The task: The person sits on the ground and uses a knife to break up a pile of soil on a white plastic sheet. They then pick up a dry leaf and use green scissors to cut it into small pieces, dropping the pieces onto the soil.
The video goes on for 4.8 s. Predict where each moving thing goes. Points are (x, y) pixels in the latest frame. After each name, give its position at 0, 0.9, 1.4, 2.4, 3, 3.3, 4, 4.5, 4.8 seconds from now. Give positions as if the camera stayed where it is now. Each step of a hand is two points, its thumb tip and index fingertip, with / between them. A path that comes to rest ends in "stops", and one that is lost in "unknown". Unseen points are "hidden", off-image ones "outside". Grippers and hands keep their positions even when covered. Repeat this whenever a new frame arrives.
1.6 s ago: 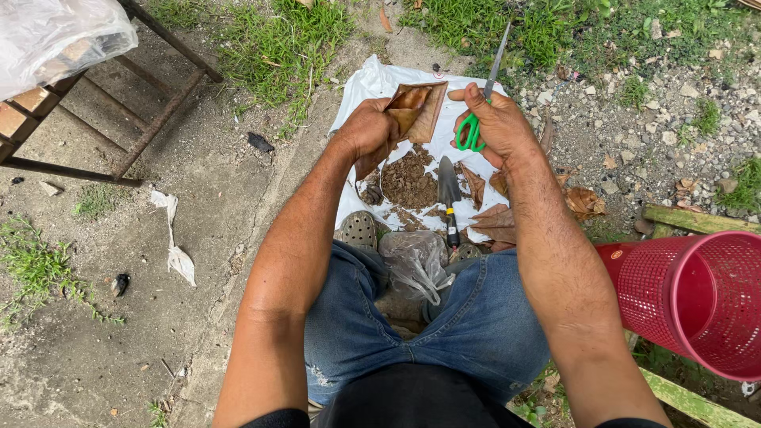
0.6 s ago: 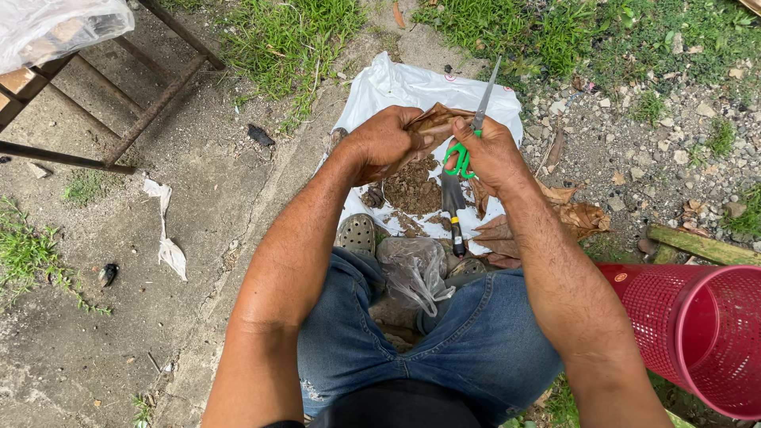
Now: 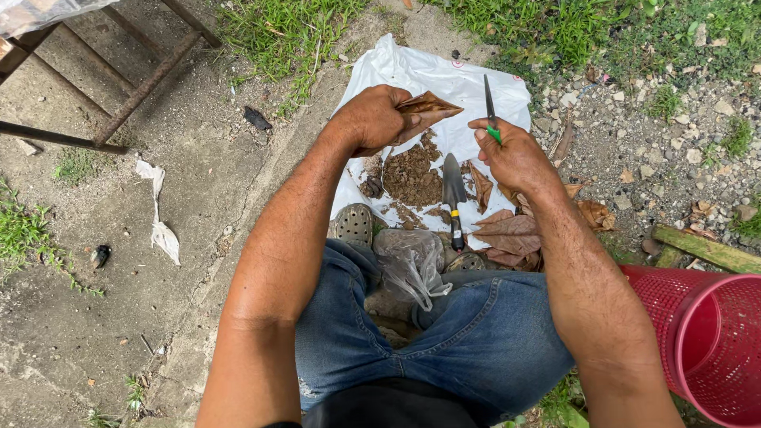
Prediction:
green-handled scissors: (492, 122) (475, 143) (451, 152) (452, 159) (458, 187) (458, 183) (448, 185) stops
folded dry brown leaf: (421, 115) (410, 114) (408, 123) (409, 130) (427, 155) (420, 154) (411, 163) stops
left hand: (416, 121)/(411, 115) (411, 119)/(409, 112) (407, 127)/(407, 121) (407, 136)/(407, 127) (421, 158)/(411, 157) (414, 159)/(406, 160) (410, 166)/(396, 163) (407, 168)/(402, 168) (405, 169)/(401, 169)
right hand: (478, 133)/(476, 128) (463, 177)/(458, 158) (447, 178)/(439, 170) (450, 182)/(442, 180) (456, 205)/(451, 208) (459, 194)/(450, 206) (447, 200)/(446, 207) (447, 191)/(441, 203) (444, 195)/(439, 203)

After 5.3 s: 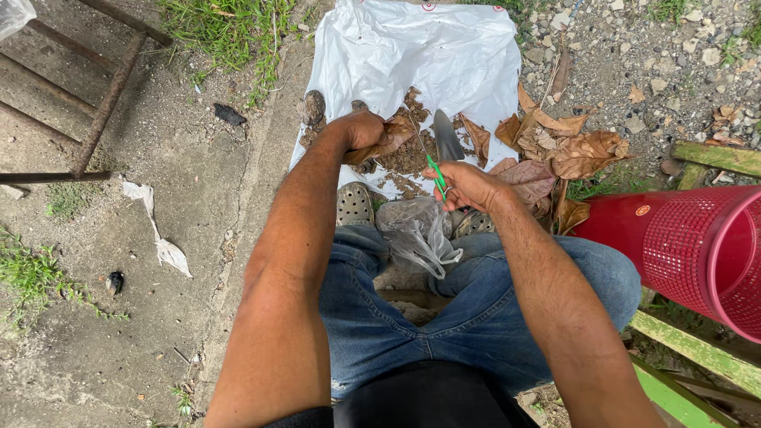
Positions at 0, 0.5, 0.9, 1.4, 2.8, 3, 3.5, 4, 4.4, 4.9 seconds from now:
folded dry brown leaf: (390, 138) (388, 142) (393, 146) (389, 144) (392, 147) (392, 154) (392, 156) (388, 148) stops
left hand: (388, 138)/(388, 139) (386, 145)/(382, 145) (385, 148)/(380, 152) (386, 147)/(389, 145) (392, 152)/(393, 150) (395, 158)/(398, 159) (393, 159)/(396, 161) (387, 148)/(392, 146) (392, 142)/(390, 142) (388, 142)/(388, 140)
right hand: (428, 169)/(431, 187) (426, 174)/(428, 184) (434, 173)/(429, 176) (427, 174)/(427, 183) (436, 175)/(427, 169) (434, 186)/(428, 177) (426, 189)/(423, 183) (431, 186)/(428, 178) (431, 184)/(424, 176) (427, 181)/(421, 182)

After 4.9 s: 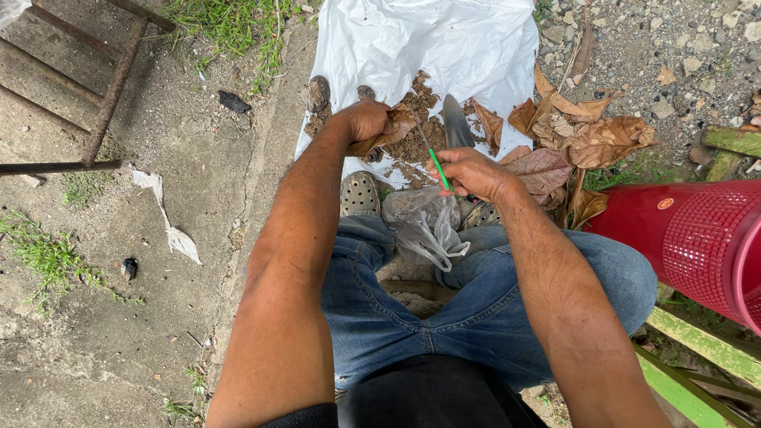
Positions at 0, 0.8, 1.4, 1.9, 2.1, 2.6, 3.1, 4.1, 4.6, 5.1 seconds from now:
folded dry brown leaf: (395, 130) (399, 128) (396, 128) (398, 130) (399, 130) (399, 132) (402, 130) (403, 129) (404, 132) (419, 110)
left hand: (393, 128)/(394, 127) (400, 127)/(400, 128) (396, 128)/(401, 122) (399, 130)/(404, 124) (400, 130)/(405, 122) (402, 129)/(401, 123) (405, 127)/(401, 122) (408, 127)/(408, 124) (406, 126)/(402, 126) (415, 116)/(409, 107)

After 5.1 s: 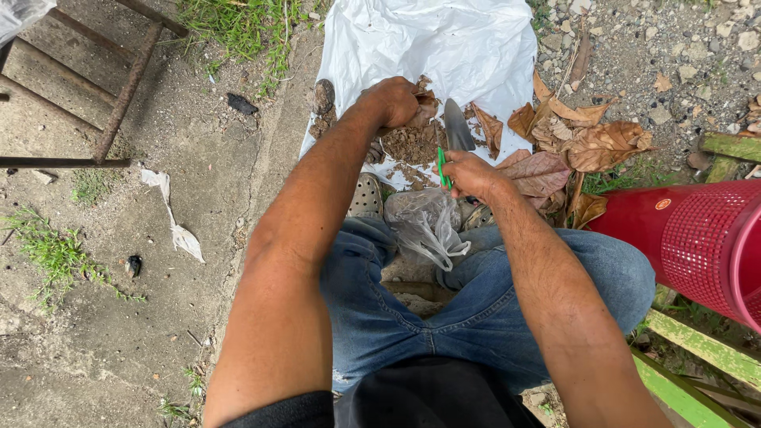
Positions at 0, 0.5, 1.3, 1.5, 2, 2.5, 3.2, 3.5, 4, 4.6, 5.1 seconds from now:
green-handled scissors: (440, 150) (416, 172) (423, 158) (427, 156) (431, 156) (429, 144) (425, 148) (423, 147) (421, 155) (425, 160) (430, 163)
folded dry brown leaf: (421, 111) (385, 153) (398, 107) (412, 102) (411, 121) (406, 126) (402, 130) (405, 131) (404, 137) (403, 142) (409, 140)
left hand: (417, 116)/(411, 108) (388, 148)/(393, 145) (403, 106)/(397, 105) (417, 102)/(416, 104) (413, 119)/(415, 120) (412, 124)/(407, 125) (404, 127)/(406, 129) (410, 128)/(407, 130) (408, 139)/(396, 140) (409, 143)/(401, 142) (415, 142)/(409, 140)
right hand: (442, 169)/(437, 169) (410, 188)/(411, 176) (421, 174)/(419, 159) (423, 172)/(422, 157) (427, 171)/(423, 160) (429, 161)/(423, 152) (426, 162)/(420, 153) (421, 162)/(415, 158) (418, 172)/(414, 164) (425, 179)/(419, 168) (429, 181)/(424, 171)

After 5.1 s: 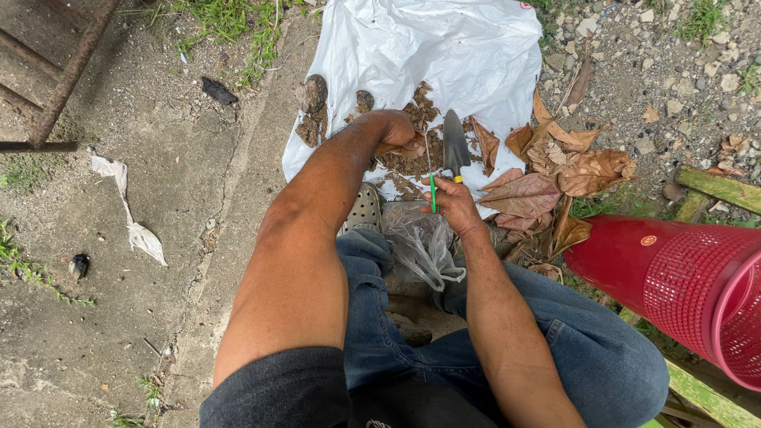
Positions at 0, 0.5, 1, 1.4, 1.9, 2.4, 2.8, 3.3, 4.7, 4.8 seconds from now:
folded dry brown leaf: (408, 147) (410, 146) (406, 146) (410, 144) (412, 149) (411, 138) (416, 139) stops
left hand: (414, 150)/(406, 147) (419, 146)/(410, 143) (420, 147)/(417, 147) (421, 145)/(411, 148) (427, 152)/(415, 152) (423, 134)/(412, 137) (428, 136)/(416, 138) (427, 137)/(414, 139) (421, 133)/(420, 131) (424, 133)/(420, 131)

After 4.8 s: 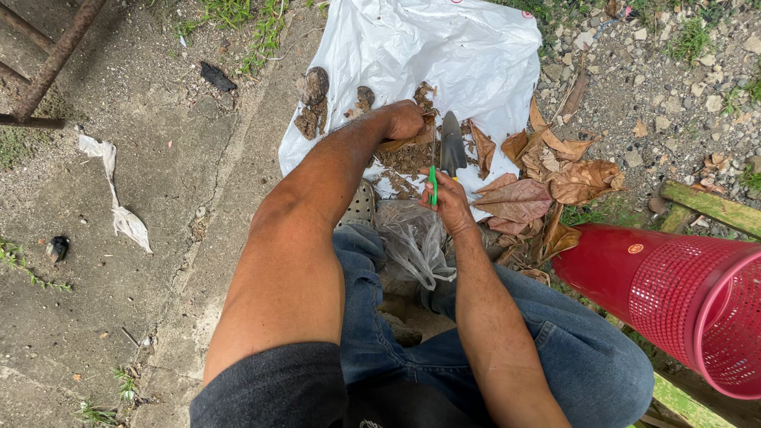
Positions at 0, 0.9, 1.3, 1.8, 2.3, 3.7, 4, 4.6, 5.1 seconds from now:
left hand: (417, 134)/(413, 133) (425, 136)/(414, 138) (425, 141)/(412, 141) (422, 145)/(411, 145) (423, 145)/(411, 147) (418, 154)/(407, 156) (418, 149)/(409, 152) (418, 145)/(411, 145) (417, 142)/(410, 143)

